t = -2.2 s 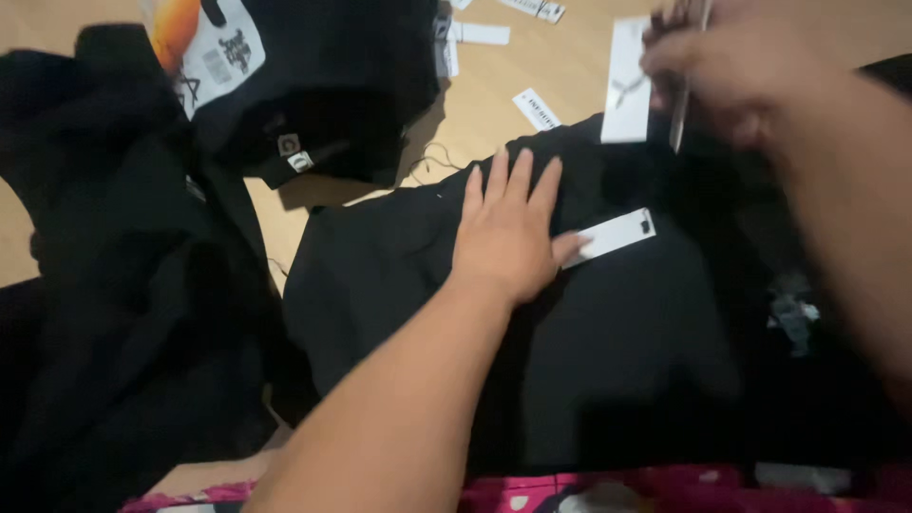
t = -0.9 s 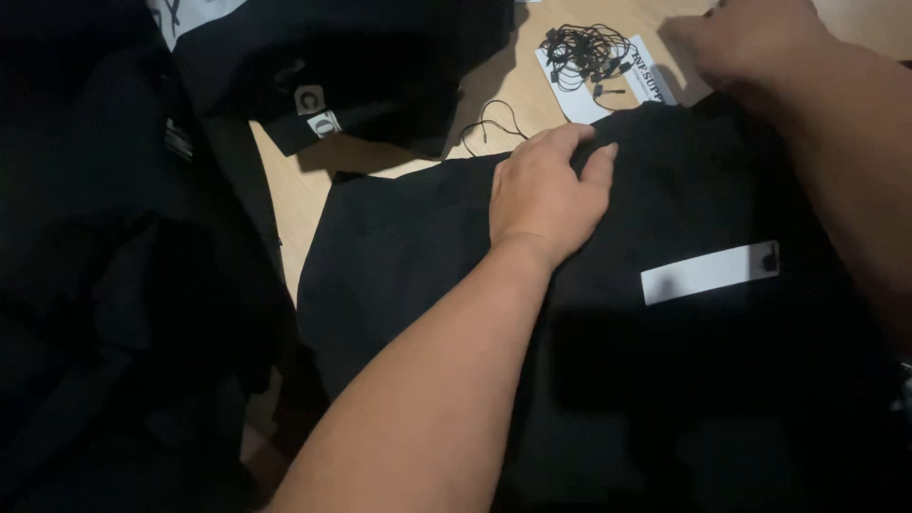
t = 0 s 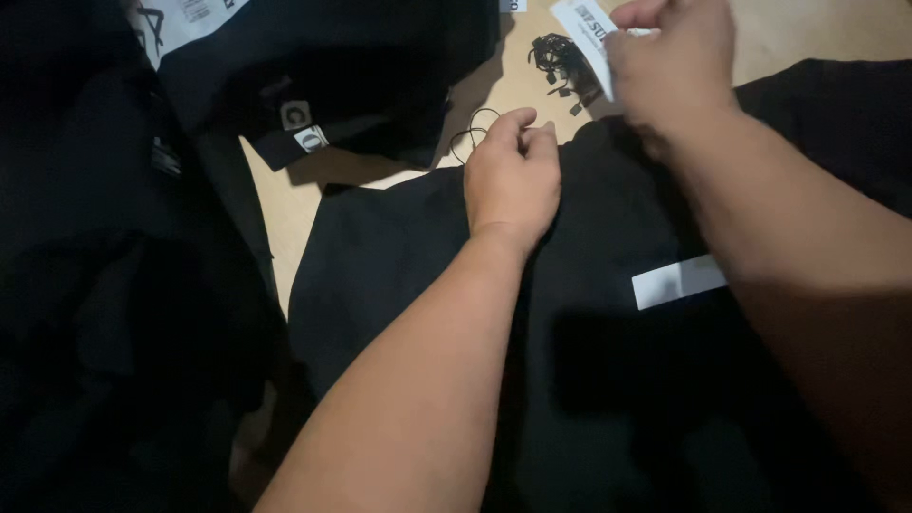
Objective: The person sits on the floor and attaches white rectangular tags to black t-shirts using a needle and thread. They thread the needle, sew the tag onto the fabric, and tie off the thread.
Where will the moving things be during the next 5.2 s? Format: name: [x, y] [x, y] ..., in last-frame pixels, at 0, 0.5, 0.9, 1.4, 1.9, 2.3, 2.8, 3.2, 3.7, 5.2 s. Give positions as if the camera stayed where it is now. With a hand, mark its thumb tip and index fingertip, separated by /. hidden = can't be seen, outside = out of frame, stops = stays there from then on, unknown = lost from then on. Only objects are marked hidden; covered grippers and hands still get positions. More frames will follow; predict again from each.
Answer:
white printed brand tag: [589, 43] [570, 110] [569, 100] [559, 131] [561, 136] [560, 140] [561, 122] [561, 109] stops
white tag with black string: outside outside outside outside outside outside outside outside outside [693, 289]
left hand: [543, 129]/[535, 114] [560, 115]/[546, 111] [559, 124]/[508, 90] [565, 145]/[508, 94] [573, 169]/[534, 113] [579, 160]/[546, 107] [587, 1]/outside [598, 2]/outside outside [655, 312]/[616, 267]
right hand: [620, 41]/[614, 34] [587, 103]/[591, 66] [594, 101]/[579, 77] [586, 121]/[567, 107] [581, 125]/[569, 107] [582, 124]/[569, 107] [561, 87]/[559, 41] [570, 85]/[580, 30] [581, 77]/[588, 30] [663, 291]/[681, 259]

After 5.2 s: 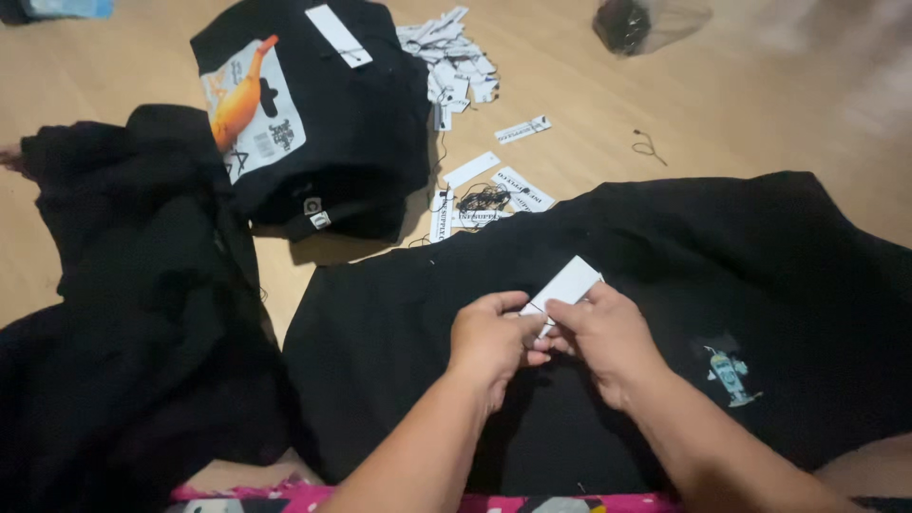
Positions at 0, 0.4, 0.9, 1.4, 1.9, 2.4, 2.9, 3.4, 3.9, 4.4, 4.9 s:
white tag with black string: [561, 294] [594, 316] [611, 345] [568, 346] [573, 341] [577, 364] [568, 367] [572, 368] [559, 389] [561, 395] [569, 382]
left hand: [546, 317]/[523, 301] [571, 358]/[562, 333] [572, 367]/[566, 363] [532, 372]/[542, 371] [563, 374]/[558, 381] [574, 392]/[573, 395] [568, 374]/[569, 391] [568, 361]/[571, 388] [549, 393]/[559, 391] [559, 409]/[565, 382] [554, 408]/[566, 381]
right hand: [547, 302]/[559, 287] [557, 335]/[566, 323] [580, 354]/[582, 346] [550, 367]/[549, 353] [567, 370]/[567, 374] [577, 384]/[582, 383] [587, 377]/[573, 384] [581, 376]/[570, 387] [564, 393]/[561, 395] [571, 394]/[568, 383] [573, 390]/[572, 392]

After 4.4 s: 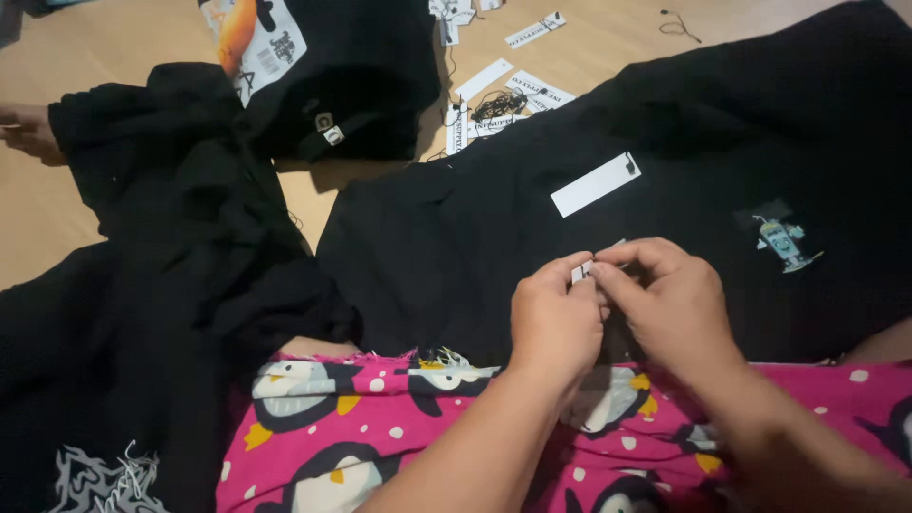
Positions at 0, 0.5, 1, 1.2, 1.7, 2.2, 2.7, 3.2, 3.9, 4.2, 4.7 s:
white tag with black string: [593, 265] [599, 254] [601, 289] [577, 284] [600, 307] [586, 304] [580, 307] [574, 307] [590, 303] [585, 283] [579, 306]
left hand: [592, 282]/[598, 260] [588, 282]/[598, 257] [598, 296]/[609, 288] [578, 284]/[571, 267] [581, 281]/[559, 254] [575, 275]/[584, 266] [576, 287]/[580, 286] [570, 279]/[578, 287] [588, 292]/[573, 264] [576, 277]/[573, 300] [543, 256]/[542, 273]
right hand: [605, 269]/[601, 258] [606, 265]/[606, 270] [616, 265]/[607, 259] [605, 288]/[594, 288] [608, 284]/[596, 292] [604, 283]/[592, 287] [597, 289]/[589, 276] [586, 293]/[588, 298] [618, 250]/[595, 248] [583, 289]/[588, 288] [603, 302]/[588, 294]

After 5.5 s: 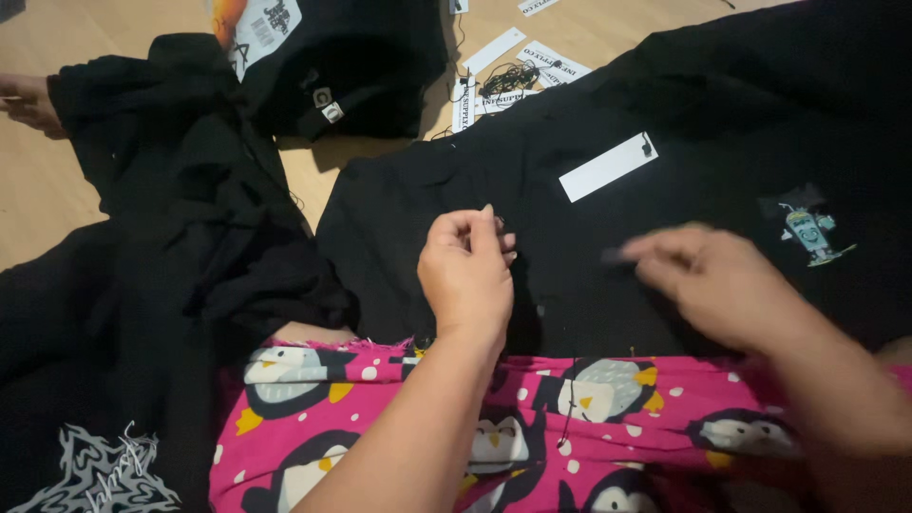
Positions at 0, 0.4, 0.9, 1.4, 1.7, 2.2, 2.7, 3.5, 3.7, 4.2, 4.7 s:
white tag with black string: [607, 167] [607, 167] [607, 167] [607, 167] [607, 167] [607, 167] [607, 167] [607, 167] [631, 150] [617, 267] [708, 173]
white tag with black string: [621, 256] [642, 250] [810, 242] stops
small metal needle: [499, 222] [525, 219] [623, 225] [613, 247] [607, 255] [627, 254] [624, 228] [679, 184] [643, 159] [651, 272] [740, 196]
left hand: [483, 209]/[495, 222] [520, 218]/[524, 227] [619, 224]/[610, 220] [610, 230]/[613, 222] [601, 242]/[608, 226] [627, 249]/[636, 256] [627, 232]/[631, 252] [624, 227]/[601, 190] [622, 223]/[611, 176] [605, 179]/[560, 86] [588, 138]/[558, 103]
right hand: [643, 267]/[622, 256] [641, 250]/[668, 172] [618, 253]/[613, 210] [617, 258]/[613, 236] [613, 261]/[607, 245] [636, 262]/[623, 270] [641, 242]/[626, 248] [689, 186]/[682, 187] [652, 164]/[646, 164] [656, 268]/[655, 276] [747, 199]/[743, 206]

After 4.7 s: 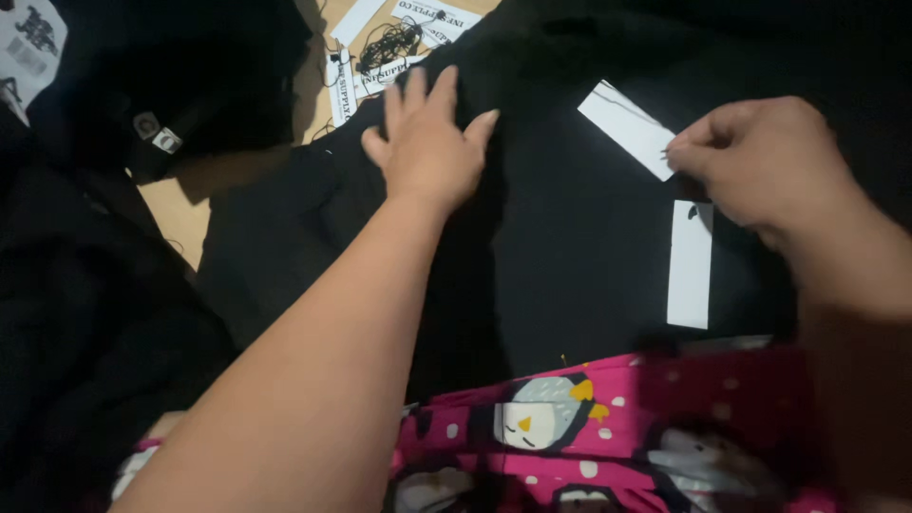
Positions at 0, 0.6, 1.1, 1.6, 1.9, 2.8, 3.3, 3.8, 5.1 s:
white tag with black string: [630, 130] [686, 188] stops
black t-shirt with small blue cartoon print: [577, 171] [590, 173] [588, 168] [592, 149] [585, 157] [587, 164] [584, 173] [585, 169] [574, 169]
small metal needle: [667, 152] [734, 105] [703, 126] [596, 152] [571, 176] [575, 195] [577, 207] [568, 196] [564, 201]
left hand: [490, 110]/[452, 70] [520, 54]/[532, 54] [522, 83]/[531, 60] [563, 168]/[574, 153] [560, 188]/[564, 173] [564, 196]/[570, 181] [571, 207]/[573, 203] [558, 196]/[564, 202] [561, 212]/[562, 200]
right hand: [674, 156]/[672, 164] [753, 104]/[735, 114] [722, 126]/[706, 131] [619, 150]/[612, 132] [580, 179]/[570, 166] [588, 196]/[584, 187] [590, 206]/[594, 205] [581, 188]/[577, 186] [574, 204]/[570, 195]

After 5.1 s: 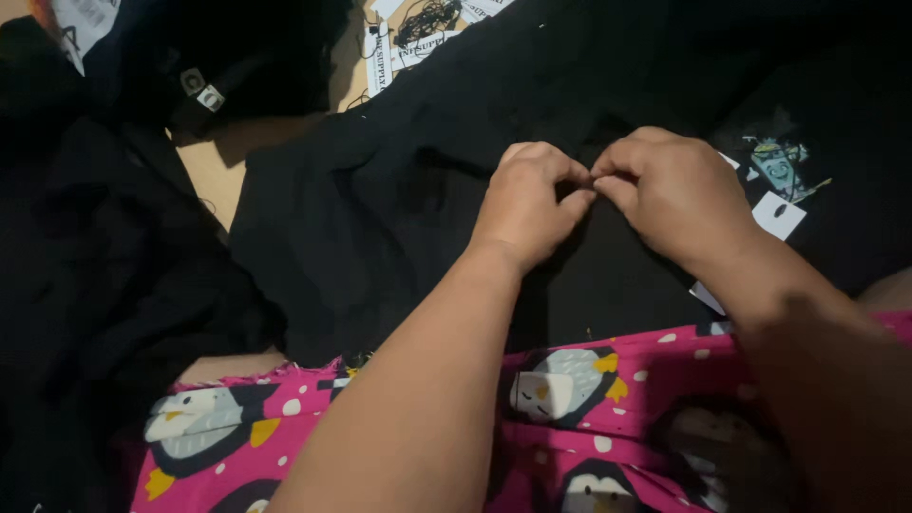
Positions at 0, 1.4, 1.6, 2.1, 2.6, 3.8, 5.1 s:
black t-shirt with small blue cartoon print: [606, 145] [603, 148] [604, 146] [608, 145] [610, 142] [603, 139] [594, 165]
small metal needle: [591, 182] [592, 178] [591, 179] [592, 181] [592, 180] [581, 169] [577, 214]
left hand: [587, 194]/[589, 182] [583, 178]/[588, 181] [583, 175]/[588, 184] [586, 172]/[583, 183] [584, 169]/[590, 182] [567, 143]/[567, 163] [572, 225]/[571, 200]
right hand: [601, 185]/[598, 176] [607, 178]/[609, 183] [606, 177]/[602, 175] [605, 181]/[603, 180] [605, 181]/[604, 174] [601, 167]/[596, 168] [589, 225]/[585, 205]

